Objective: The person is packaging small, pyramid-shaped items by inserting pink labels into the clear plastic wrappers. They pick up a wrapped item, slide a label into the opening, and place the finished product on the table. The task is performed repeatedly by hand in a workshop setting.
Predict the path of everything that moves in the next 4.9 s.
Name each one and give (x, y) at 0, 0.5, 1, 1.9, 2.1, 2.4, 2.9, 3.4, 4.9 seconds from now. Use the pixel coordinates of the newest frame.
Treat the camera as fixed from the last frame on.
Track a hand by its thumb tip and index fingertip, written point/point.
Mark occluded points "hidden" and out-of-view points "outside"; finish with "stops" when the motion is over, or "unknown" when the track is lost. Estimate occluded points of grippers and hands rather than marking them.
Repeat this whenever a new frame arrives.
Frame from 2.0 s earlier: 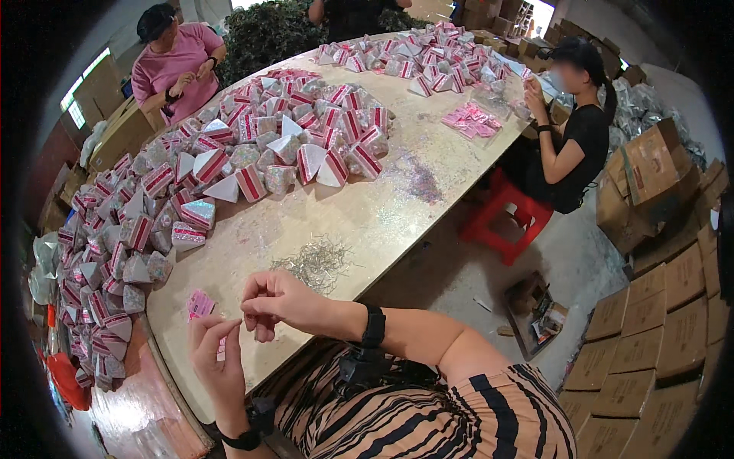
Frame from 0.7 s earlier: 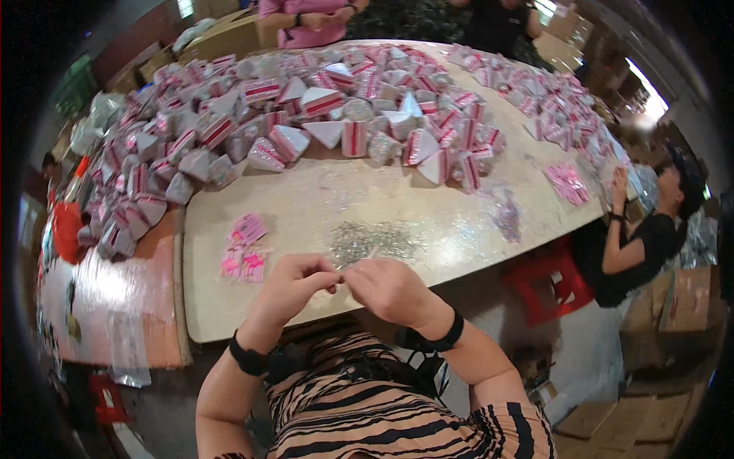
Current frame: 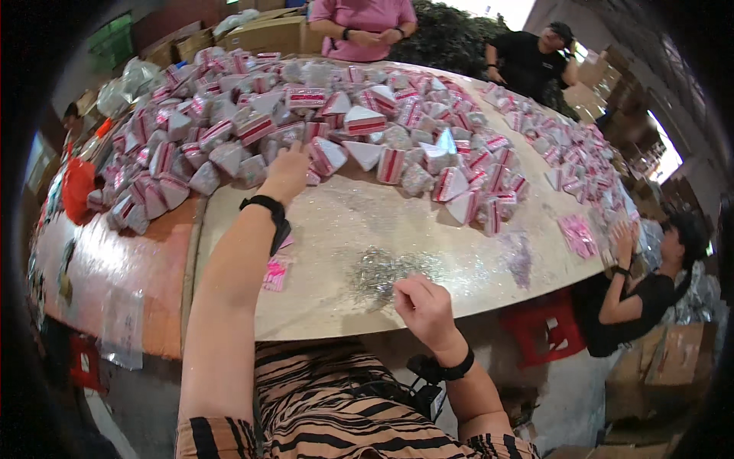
pink-striped cake-slice ornament: (307, 173) (294, 173) (332, 220) (322, 232) (324, 234) (324, 232) (314, 237) (316, 266) (469, 240)
pink label tag: hidden hidden hidden hidden hidden hidden hidden (338, 306) (448, 265)
left hand: (298, 169)/(303, 152) (287, 192)/(283, 170) (308, 211)/(320, 208) (329, 254)/(314, 243) (329, 256)/(315, 245) (324, 256)/(316, 247) (317, 263)/(308, 257) (309, 289)/(299, 285) (212, 348)/(213, 338)
right hand: (399, 290)/(398, 287) (393, 295)/(395, 291) (391, 274)/(392, 270) (350, 244)/(353, 243) (350, 246)/(354, 245) (349, 247)/(353, 244) (336, 258)/(333, 254) (319, 292)/(333, 287) (475, 255)/(466, 239)

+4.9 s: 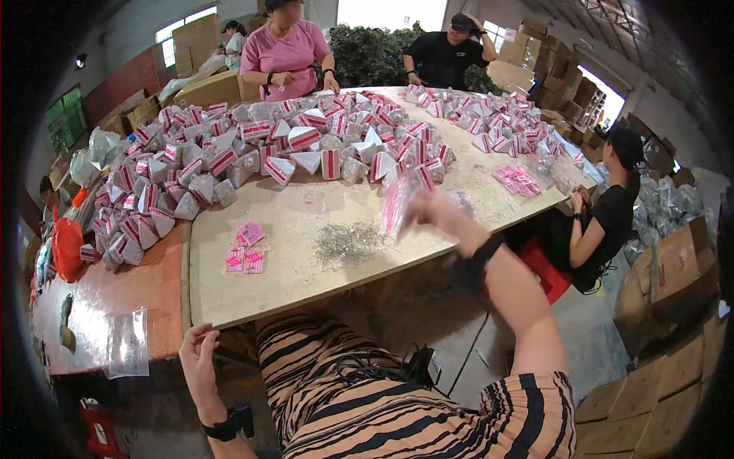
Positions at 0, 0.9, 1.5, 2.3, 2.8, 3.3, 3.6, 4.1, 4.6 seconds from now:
left hand: (210, 331)/(210, 324) (228, 342)/(231, 334) (185, 380)/(186, 371) (175, 422)/(174, 415) (181, 396)/(181, 390) (190, 396)/(191, 392) (186, 385)/(188, 381) (175, 367)/(178, 372) (198, 347)/(200, 345)
right hand: (407, 204)/(399, 197) (468, 396)/(474, 398) (452, 357)/(453, 359) (463, 342)/(459, 339) (483, 311)/(492, 280) (491, 281)/(499, 263) (492, 285)/(502, 260) (506, 286)/(507, 287) (425, 279)/(418, 277)

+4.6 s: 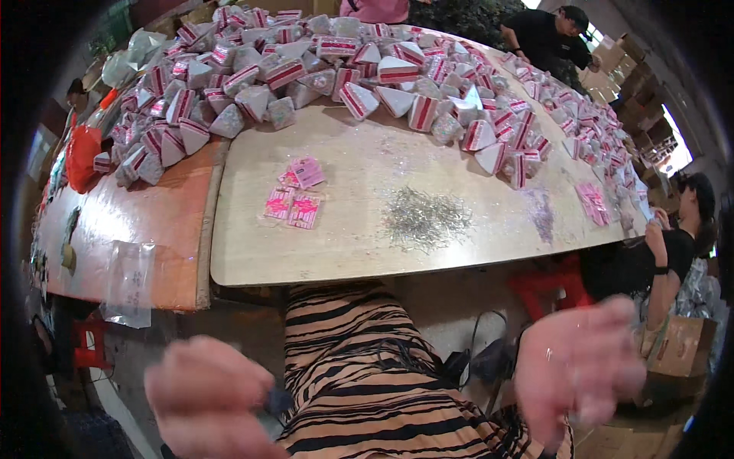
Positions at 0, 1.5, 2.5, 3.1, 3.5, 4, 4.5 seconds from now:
pink label tag: (307, 172) (307, 172) (307, 172) (307, 172) (307, 172) (318, 177) (338, 189)

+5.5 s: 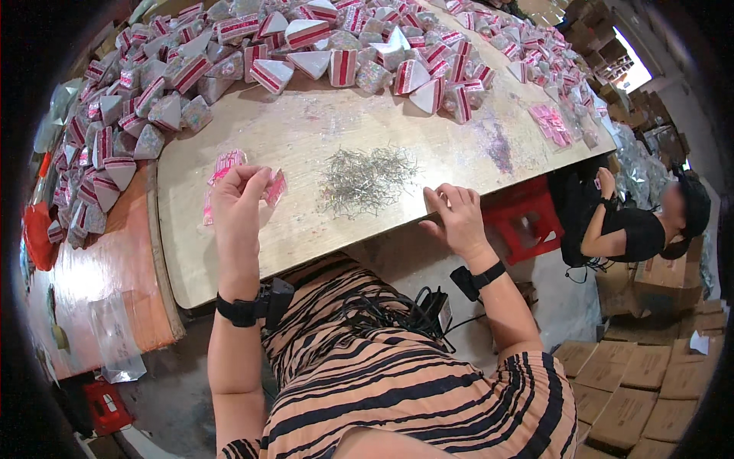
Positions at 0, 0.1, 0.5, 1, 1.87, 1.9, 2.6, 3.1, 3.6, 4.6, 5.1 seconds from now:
pink-striped cake-slice ornament: (428, 95) (428, 95) (428, 95) (428, 95) (428, 95) (428, 95) (428, 95) (428, 95) (428, 95) (436, 94) (441, 110)
pink label tag: (274, 187) (280, 189) (293, 187) (315, 190) (334, 179) (335, 176) (365, 182) (400, 174) (396, 169) (455, 181) (452, 188)
left hand: (264, 170)/(267, 172) (268, 172)/(270, 173) (280, 168)/(283, 166) (305, 177)/(309, 177) (320, 162)/(320, 149) (322, 159)/(321, 148) (363, 148)/(362, 144) (391, 155)/(390, 142) (386, 159)/(382, 156) (425, 102)/(429, 79) (348, 80)/(344, 61)
right hand: (427, 221)/(431, 191) (430, 219)/(431, 193) (445, 214)/(443, 208) (351, 186)/(355, 184) (352, 159)/(354, 158) (352, 159)/(354, 158) (381, 145)/(370, 148) (399, 147)/(395, 155) (399, 156)/(396, 150) (461, 173)/(458, 170) (459, 175)/(454, 174)

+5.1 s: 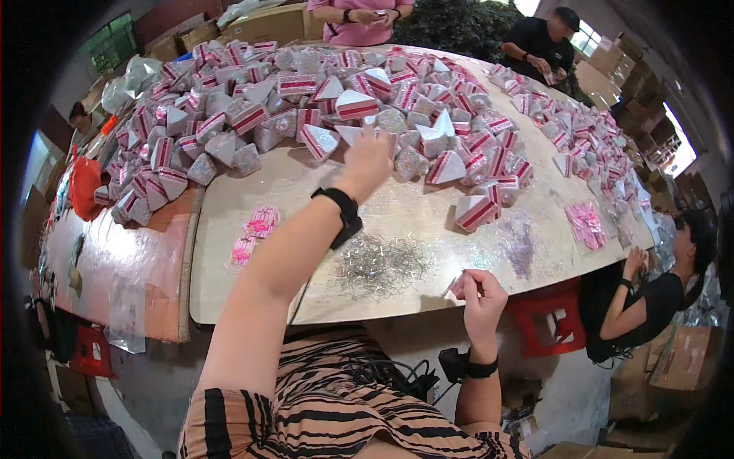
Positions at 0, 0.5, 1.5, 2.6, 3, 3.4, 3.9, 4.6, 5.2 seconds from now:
pink-striped cake-slice ornament: (347, 134) (353, 144) (337, 223) (324, 246) (338, 271) hidden hidden hidden hidden
pink label tag: (456, 288) (450, 279) hidden hidden (361, 289) hidden hidden hidden hidden
left hand: (387, 160)/(386, 140) (361, 161)/(348, 139) (323, 192)/(352, 199) (329, 218)/(340, 216) (298, 244)/(309, 237) (300, 266)/(306, 254) (313, 278)/(314, 267) (317, 281)/(321, 272) (360, 302)/(360, 288)
right hand: (468, 275)/(463, 274) (456, 268)/(451, 268) (377, 226)/(376, 223) (358, 249)/(363, 241) (366, 262)/(368, 253) (590, 164)/(598, 160) (419, 309)/(425, 288) (424, 313)/(425, 298) (431, 315)/(428, 310)

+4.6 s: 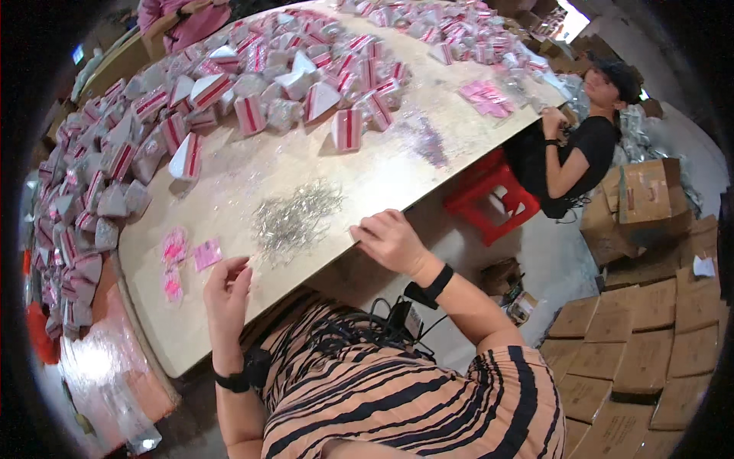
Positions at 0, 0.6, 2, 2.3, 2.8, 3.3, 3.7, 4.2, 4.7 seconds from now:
pink label tag: (208, 254) (208, 254) (208, 254) (213, 246) (217, 251) (203, 254) (220, 255) (218, 261) (224, 248)
left hand: (248, 269)/(248, 259) (296, 266)/(290, 253) (199, 274)/(183, 257) (197, 259)/(189, 253) (204, 243)/(201, 243) (212, 247)/(208, 243) (212, 246)/(206, 243) (209, 242)/(207, 231) (201, 243)/(200, 224)
right hand: (363, 245)/(357, 231) (371, 244)/(366, 240) (303, 218)/(298, 216) (273, 230)/(269, 229) (232, 220)/(233, 219) (232, 220)/(233, 219) (229, 222)/(229, 225) (225, 230)/(224, 233) (232, 219)/(232, 222)

